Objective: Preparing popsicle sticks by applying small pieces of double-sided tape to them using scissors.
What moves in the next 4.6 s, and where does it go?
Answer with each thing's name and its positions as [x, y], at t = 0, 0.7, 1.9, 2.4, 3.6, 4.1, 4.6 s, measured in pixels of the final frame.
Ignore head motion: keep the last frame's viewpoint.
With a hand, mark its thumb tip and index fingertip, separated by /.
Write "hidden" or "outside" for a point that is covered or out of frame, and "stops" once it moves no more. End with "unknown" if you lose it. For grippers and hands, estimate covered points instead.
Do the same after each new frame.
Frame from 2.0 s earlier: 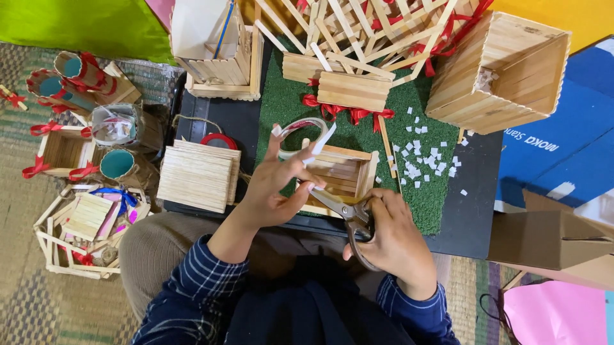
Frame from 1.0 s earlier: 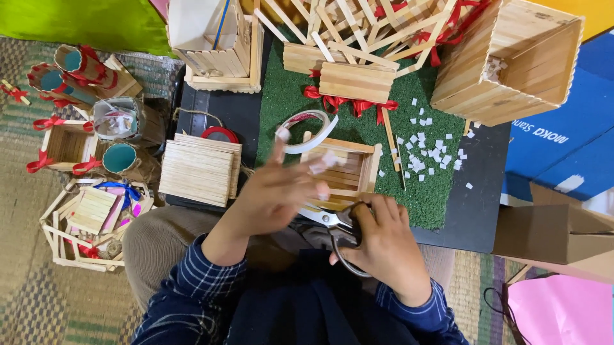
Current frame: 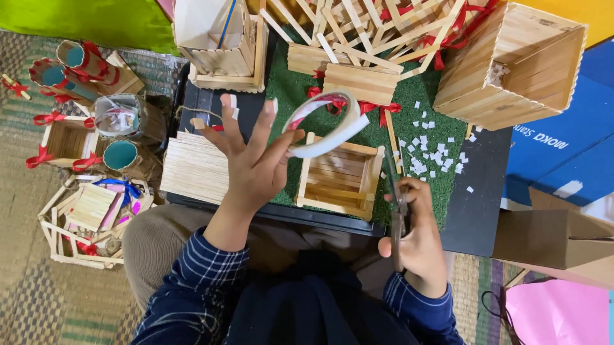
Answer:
metal scissors: [397, 209] [390, 207] [354, 198] [348, 205] [367, 211] [389, 203] [381, 205]
roll of white double-sided tape: [324, 124] [337, 142] [308, 118] [308, 118] [310, 118] [319, 127] [333, 143]
left hand: [297, 147]/[299, 130] [306, 157]/[317, 146] [294, 153]/[265, 86] [311, 167]/[311, 116] [295, 140]/[300, 113] [292, 145]/[302, 126] [300, 158]/[314, 142]
right hand: [375, 258]/[387, 204] [376, 260]/[376, 207] [340, 226]/[371, 201] [339, 235]/[366, 207] [341, 247]/[381, 213] [362, 251]/[383, 197] [364, 261]/[376, 203]

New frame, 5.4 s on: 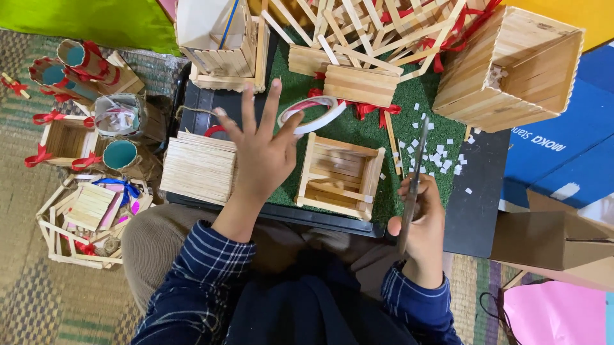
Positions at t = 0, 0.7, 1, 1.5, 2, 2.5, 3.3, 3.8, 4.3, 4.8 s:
metal scissors: [413, 190] [356, 194] [350, 195] [347, 202] [344, 204] [340, 209] [396, 182] [386, 187] [382, 193] [406, 179]
roll of white double-sided tape: [311, 115] [311, 129] [311, 129] [311, 129] [311, 129] [311, 129] [323, 125] [319, 127] [332, 137] [317, 117]
left hand: [296, 125]/[304, 114] [270, 142]/[333, 123] [298, 155]/[340, 140] [316, 168]/[333, 167] [315, 173]/[331, 177] [309, 191]/[321, 197] [315, 143]/[320, 122] [300, 149]/[303, 129] [314, 160]/[318, 141] [316, 133]/[313, 120]
right hand: [386, 229]/[402, 198] [337, 226]/[372, 198] [341, 219]/[366, 197] [336, 229]/[364, 203] [327, 242]/[361, 204] [327, 252]/[356, 209] [359, 214]/[406, 191] [357, 232]/[385, 191] [366, 247]/[374, 196] [383, 219]/[398, 189]

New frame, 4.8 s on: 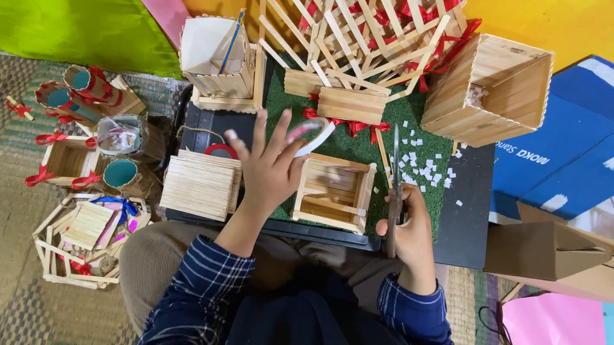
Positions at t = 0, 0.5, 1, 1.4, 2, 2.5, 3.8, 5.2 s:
metal scissors: [395, 194] [358, 200] [346, 206] [345, 212] [389, 187] [376, 208] [385, 197] [369, 203]
roll of white double-sided tape: [309, 136] [315, 155] [315, 155] [315, 155] [316, 152] [313, 151] [317, 160] [318, 159]
left hand: [309, 151]/[305, 139] [253, 150]/[269, 100] [311, 171]/[302, 116] [300, 164]/[278, 116] [317, 160]/[313, 153] [304, 173]/[303, 163] [322, 172]/[302, 117] [316, 165]/[322, 149]
right hand: [374, 232]/[389, 204] [339, 234]/[372, 208] [342, 230]/[361, 211] [337, 241]/[362, 213] [353, 219]/[393, 193] [354, 258]/[374, 206] [357, 235]/[384, 206] [346, 235]/[383, 210]

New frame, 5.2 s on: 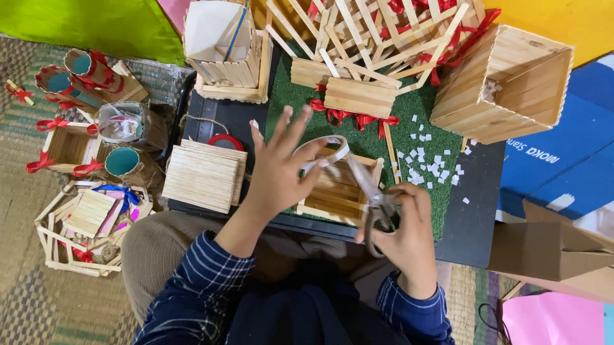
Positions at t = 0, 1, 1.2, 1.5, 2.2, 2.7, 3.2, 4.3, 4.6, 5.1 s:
metal scissors: [374, 197] [377, 192] [372, 193] [363, 203] [371, 194] [371, 195] [393, 187] [346, 202] [345, 206] [345, 219]
roll of white double-sided tape: [324, 151] [323, 136] [326, 140] [323, 137] [326, 139] [327, 139] [311, 133] stops
left hand: [321, 157]/[328, 141] [316, 157]/[315, 140] [316, 161]/[318, 146] [315, 156]/[314, 145] [320, 155]/[319, 150] [321, 155]/[321, 149] [319, 145]/[310, 123] [314, 166]/[285, 106] [308, 172]/[290, 114] [302, 194]/[300, 129]
right hand: [349, 230]/[388, 205] [346, 237]/[383, 194] [343, 239]/[381, 194] [338, 256]/[375, 208] [345, 244]/[379, 199] [346, 237]/[378, 203] [358, 222]/[395, 201] [342, 234]/[366, 206] [339, 237]/[365, 207] [333, 266]/[364, 218]

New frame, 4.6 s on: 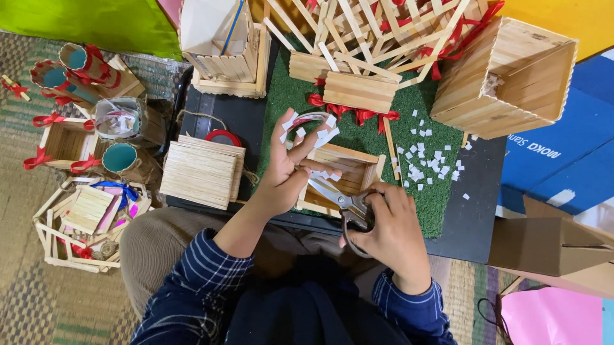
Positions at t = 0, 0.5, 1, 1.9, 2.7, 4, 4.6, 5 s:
metal scissors: [345, 204] [345, 217] [348, 229] [396, 182] [385, 193] [375, 192] stops
left hand: [308, 170]/[289, 110] [302, 192]/[300, 126] [291, 207]/[338, 167] [289, 152]/[317, 117] [304, 145]/[312, 116] [309, 147]/[315, 127] [306, 149]/[318, 131] [295, 146]/[312, 127]
right hand: [340, 235]/[365, 205] [333, 264]/[364, 216] [348, 281]/[362, 227] [366, 214]/[408, 193] [353, 241]/[390, 199] [346, 240]/[382, 198] [346, 241]/[383, 201] [349, 233]/[383, 202]

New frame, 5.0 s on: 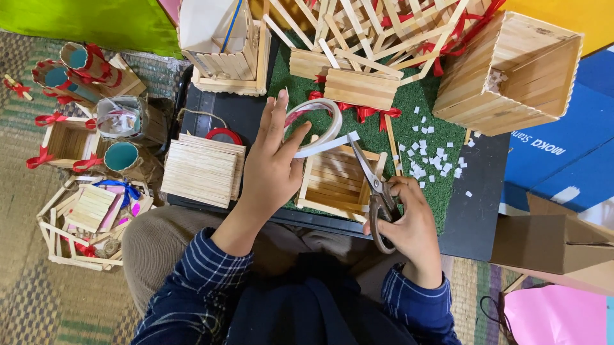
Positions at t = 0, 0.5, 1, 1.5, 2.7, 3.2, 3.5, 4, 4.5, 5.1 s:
metal scissors: [377, 189] [417, 179] [373, 193] [346, 204] [392, 194] [394, 192] [392, 195] [376, 197] [376, 202] [395, 185]
roll of white double-sided tape: [313, 126] [300, 123] [301, 135] [301, 135] [301, 135] [304, 135] [284, 108] [326, 143] [328, 144] [308, 138]
left hand: [296, 142]/[313, 123] [292, 142]/[295, 116] [271, 130]/[258, 75] [306, 169]/[293, 101] [310, 165]/[306, 138] [310, 157]/[300, 156] [291, 135]/[296, 136] [317, 177]/[313, 176] [317, 177]/[311, 177] [313, 150]/[311, 120]
right hand: [351, 230]/[385, 199] [388, 205]/[413, 192] [364, 218]/[387, 203] [341, 232]/[366, 207] [358, 230]/[401, 204] [357, 228]/[398, 202] [358, 236]/[394, 203] [351, 251]/[380, 202] [351, 256]/[383, 208] [359, 223]/[397, 200]

